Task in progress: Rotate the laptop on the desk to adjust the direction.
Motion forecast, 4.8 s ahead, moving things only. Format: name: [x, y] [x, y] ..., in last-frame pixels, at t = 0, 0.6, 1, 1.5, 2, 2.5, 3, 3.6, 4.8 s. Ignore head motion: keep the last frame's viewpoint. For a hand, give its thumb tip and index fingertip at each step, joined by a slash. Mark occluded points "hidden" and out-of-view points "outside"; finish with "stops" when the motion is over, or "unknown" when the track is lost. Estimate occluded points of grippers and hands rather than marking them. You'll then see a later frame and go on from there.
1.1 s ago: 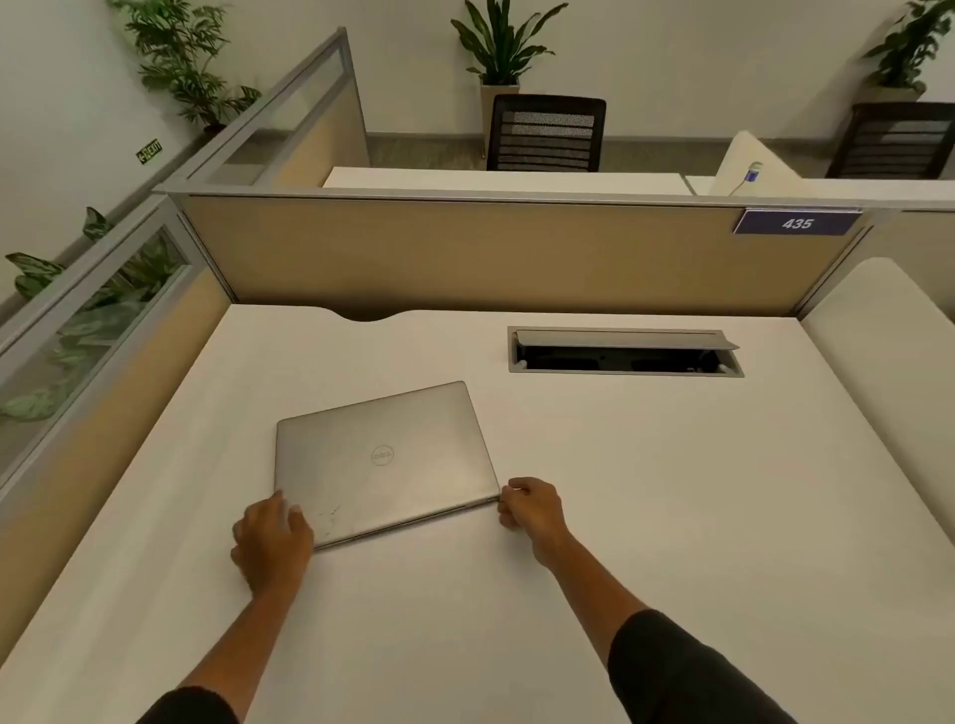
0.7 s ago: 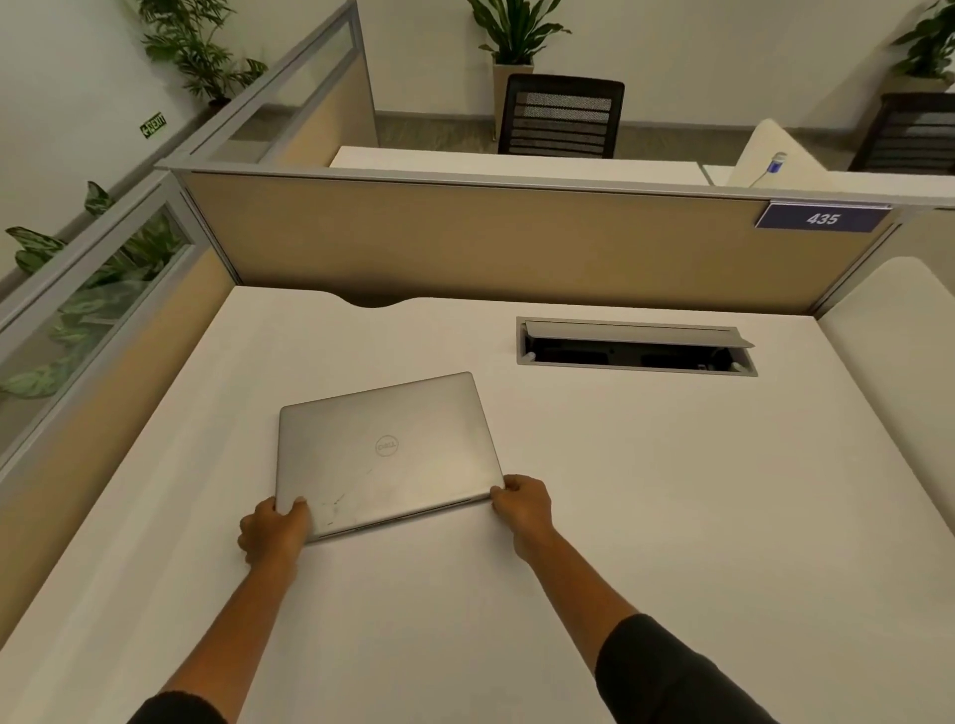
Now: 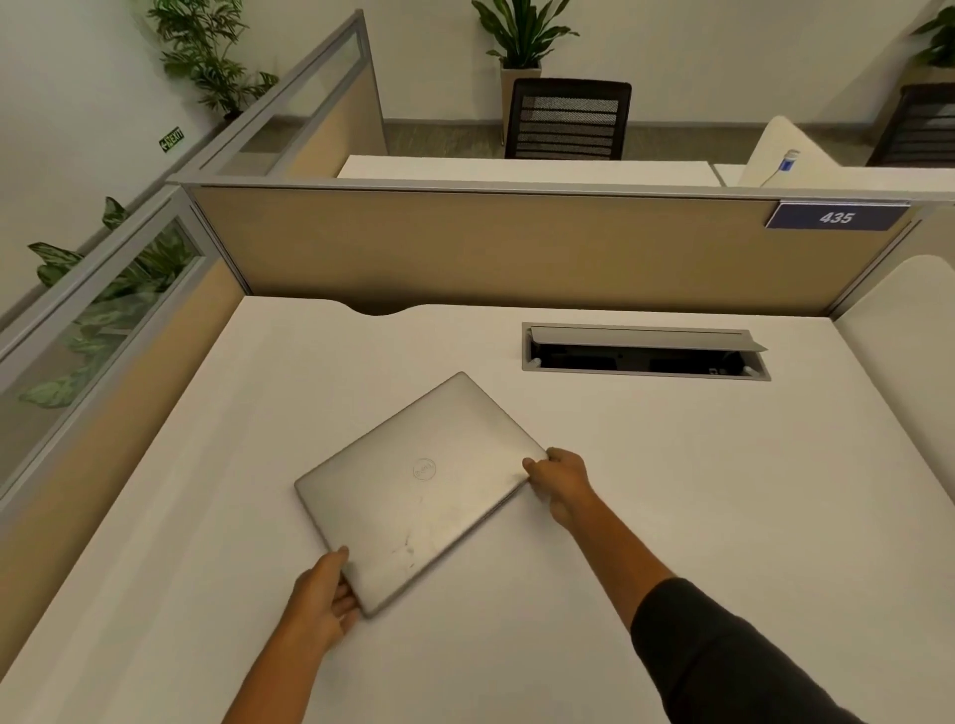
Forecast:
silver Dell laptop: [424, 470] [463, 473] [463, 473] [464, 474] [462, 473] [470, 483] [495, 482] [507, 478] [505, 475]
left hand: [354, 554]/[362, 572] [429, 578]/[456, 599] [397, 558]/[406, 587] [377, 482]/[373, 492] [390, 488]/[378, 483] [406, 516]/[386, 514] [469, 553]/[476, 562] [522, 556]/[530, 567] [424, 462]/[412, 454]
right hand: [526, 471]/[536, 471] [558, 453]/[562, 422] [556, 463]/[553, 435] [544, 531]/[537, 536] [517, 539]/[515, 535] [533, 510]/[545, 506] [551, 465]/[566, 459] [541, 440]/[544, 445] [572, 523]/[608, 531]

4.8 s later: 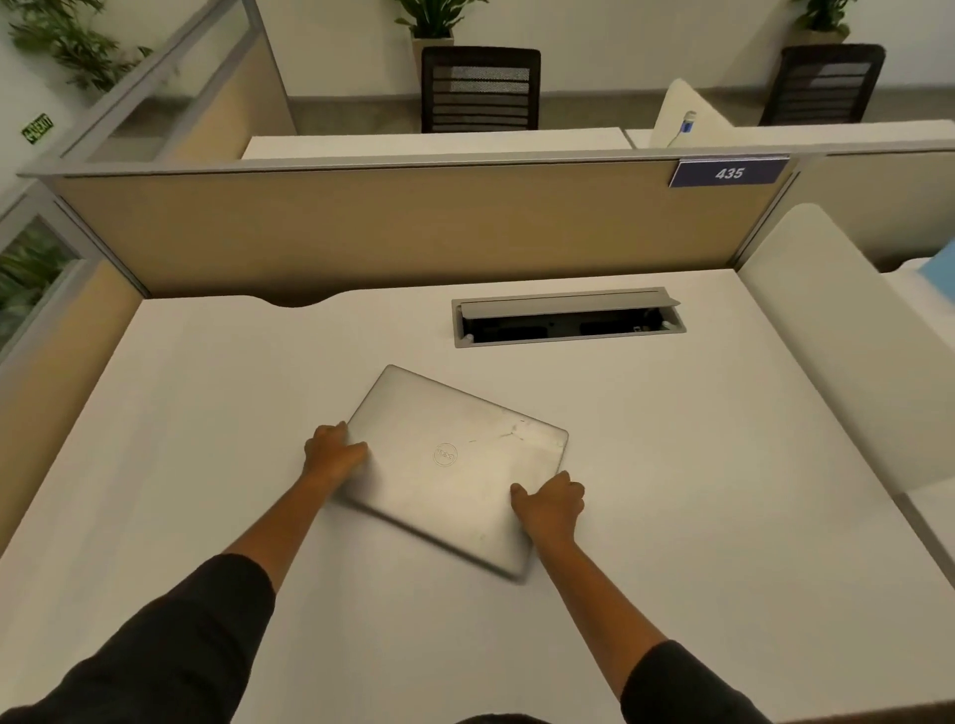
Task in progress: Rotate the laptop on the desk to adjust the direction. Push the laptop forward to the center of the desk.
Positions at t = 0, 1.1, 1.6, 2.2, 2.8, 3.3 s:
silver Dell laptop: [445, 454] [478, 423] [483, 412] stops
left hand: [360, 453]/[348, 445] [388, 457]/[394, 443] [397, 447]/[402, 435] [396, 439]/[393, 428] [396, 443]/[399, 430] [407, 446]/[390, 431]
right hand: [514, 490]/[549, 492] [558, 400]/[567, 406] [564, 380]/[566, 389] [562, 380]/[571, 387] [562, 381]/[577, 385] [550, 397]/[578, 388]

